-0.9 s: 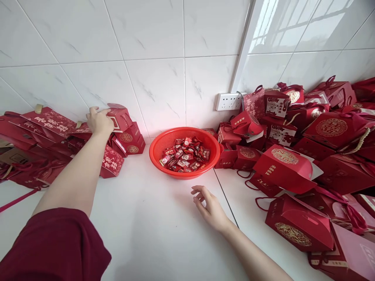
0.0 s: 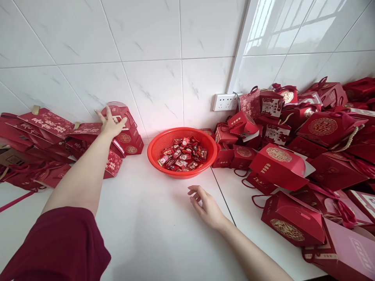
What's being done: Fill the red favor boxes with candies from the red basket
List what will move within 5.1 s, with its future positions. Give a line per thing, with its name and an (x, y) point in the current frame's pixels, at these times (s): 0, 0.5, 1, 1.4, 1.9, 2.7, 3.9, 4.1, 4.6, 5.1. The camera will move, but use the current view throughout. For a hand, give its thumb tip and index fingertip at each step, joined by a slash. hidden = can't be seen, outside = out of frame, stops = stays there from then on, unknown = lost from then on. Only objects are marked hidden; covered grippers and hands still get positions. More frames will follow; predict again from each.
red favor box with gold emblem and rounded flaps: (279, 165) (279, 165) (281, 169) (249, 162) (172, 205) (176, 205) (185, 207) (185, 205) (183, 199) (185, 202)
left hand: (128, 120)/(108, 110) (146, 164)/(136, 149) (159, 186)/(154, 175) (159, 188)/(157, 179) (164, 201)/(169, 187) (162, 194)/(168, 185) (187, 237)/(174, 184) (180, 227)/(169, 183) (181, 212)/(181, 210) (179, 212)/(182, 213)
right hand: (194, 198)/(190, 190) (196, 197)/(191, 188) (282, 176)/(301, 166) (281, 182)/(277, 177) (195, 201)/(186, 205) (194, 204)/(186, 201) (193, 233)/(186, 188) (192, 226)/(185, 190) (190, 212)/(189, 210) (191, 211)/(191, 214)

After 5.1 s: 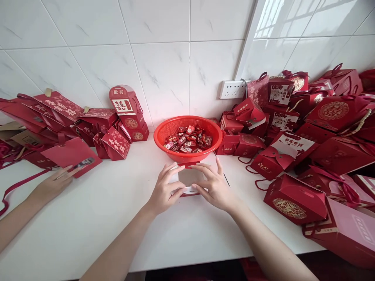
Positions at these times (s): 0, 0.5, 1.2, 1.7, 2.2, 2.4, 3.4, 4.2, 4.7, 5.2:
red favor box with gold emblem and rounded flaps: (189, 180) (193, 191) (193, 191) (187, 185) (186, 183) (185, 182) (187, 182) (189, 182) stops
left hand: (183, 186)/(186, 188) (187, 202)/(182, 201) (193, 208)/(190, 176) (187, 199)/(184, 173) (185, 201)/(183, 170) (186, 199)/(183, 169) (186, 195)/(182, 168) (188, 203)/(180, 167) (174, 148)/(174, 140) unknown
right hand: (195, 185)/(194, 189) (205, 179)/(197, 174) (202, 173)/(198, 180) (202, 146)/(199, 149) (194, 140)/(197, 139) unknown

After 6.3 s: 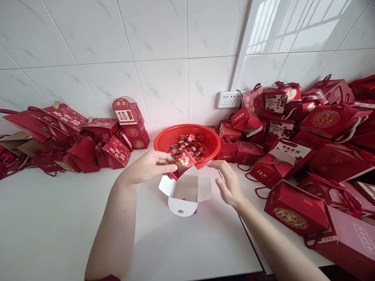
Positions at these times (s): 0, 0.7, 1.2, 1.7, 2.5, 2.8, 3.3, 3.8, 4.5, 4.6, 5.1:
red candy packet with gold lettering: (183, 163) (187, 152) (192, 165) (188, 151) (187, 154) (187, 155) (188, 155) (186, 155) (187, 195) stops
left hand: (179, 168)/(183, 167) (180, 147)/(181, 159) (193, 169)/(194, 167) (183, 153)/(189, 151) (168, 152)/(171, 159) (168, 152)/(171, 159) (169, 154)/(171, 162) (168, 155)/(168, 160) (166, 158)/(169, 158) (174, 158)/(174, 160) (178, 162)/(174, 166)
right hand: (214, 179)/(205, 168) (196, 144)/(194, 157) (191, 153)/(199, 162) (194, 149)/(202, 158) (203, 157)/(199, 159) (204, 156)/(201, 159) (213, 150)/(200, 154) (212, 152)/(199, 153) (202, 151)/(197, 153) (192, 158)/(190, 164) (185, 148)/(179, 141)

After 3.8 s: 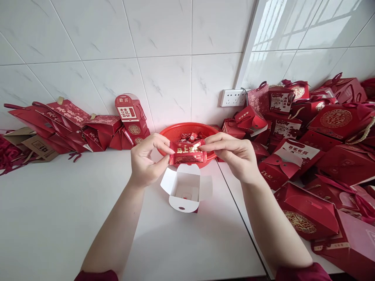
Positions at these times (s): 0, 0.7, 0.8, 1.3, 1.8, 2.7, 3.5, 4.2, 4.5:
red candy packet with gold lettering: (188, 153) (189, 195) stops
white and red wrapped candy: hidden hidden hidden hidden hidden hidden hidden (185, 173) (195, 170)
left hand: (170, 152)/(170, 157) (167, 156)/(171, 155) (175, 156)/(176, 158) (179, 160)/(176, 164) (180, 160)/(177, 163) (180, 161)/(177, 164) (180, 161)/(177, 164) (190, 175)/(185, 179) (188, 167)/(189, 177)
right hand: (216, 149)/(203, 149) (205, 149)/(200, 152) (194, 157)/(192, 162) (187, 146)/(181, 140) (192, 155)/(182, 144) unknown

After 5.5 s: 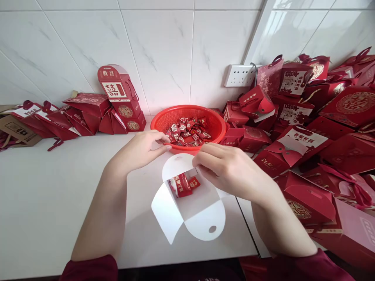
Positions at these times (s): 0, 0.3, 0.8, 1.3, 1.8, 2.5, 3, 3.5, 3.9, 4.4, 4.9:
red favor box with gold emblem and rounded flaps: (190, 197) (195, 194) (190, 181) (193, 177) (193, 177) (193, 177) (193, 177) (193, 177) (193, 177) (190, 180) (192, 185)
dark red patterned wrapped candy: hidden hidden hidden hidden hidden hidden hidden (182, 115) (193, 179) (193, 179) hidden
left hand: (171, 145)/(172, 144) (167, 141)/(167, 140) (173, 129)/(170, 128) (175, 138)/(173, 134) (179, 125)/(176, 128) (180, 133)/(176, 132) (179, 139)/(180, 138) (189, 122)/(185, 120) (171, 153)/(173, 145) (174, 205)/(177, 158) (185, 195)/(190, 172)
right hand: (203, 163)/(200, 172) (201, 160)/(199, 168) (201, 154)/(203, 158) (219, 141)/(219, 143) (218, 142)/(219, 146) (223, 144)/(221, 145) (226, 139)/(225, 141) (226, 141)/(224, 142) (219, 146)/(216, 149) (212, 174)/(209, 173) (199, 188)/(195, 176)

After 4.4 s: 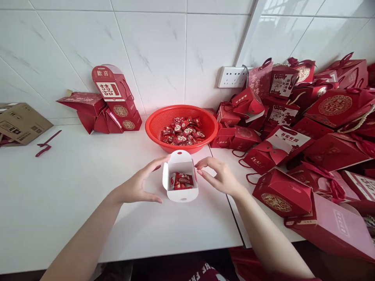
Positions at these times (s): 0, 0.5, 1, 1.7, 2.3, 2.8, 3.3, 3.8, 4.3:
red favor box with gold emblem and rounded flaps: (181, 178) (182, 182) (181, 183) (180, 186) (129, 138) (126, 127) (126, 127) (122, 129) (122, 129)
small red favor box with cord handle: (223, 138) (223, 138) (223, 138) (223, 138) (223, 138) (223, 138) (223, 138) (223, 135) (206, 175)
left hand: (165, 202)/(169, 158) (176, 192)/(181, 170) (175, 183)/(167, 158) (178, 194)/(186, 180) (134, 134)/(130, 128) (131, 129)/(126, 123) (133, 124)/(124, 118) (179, 162)/(185, 156) (180, 162)/(187, 165)
right hand: (201, 172)/(199, 171) (189, 186)/(186, 174) (189, 180)/(191, 156) (189, 176)/(181, 167) (186, 175)/(182, 170) (186, 178)/(179, 173) (184, 179)/(176, 172) (228, 122)/(227, 125) (220, 161)/(226, 168)

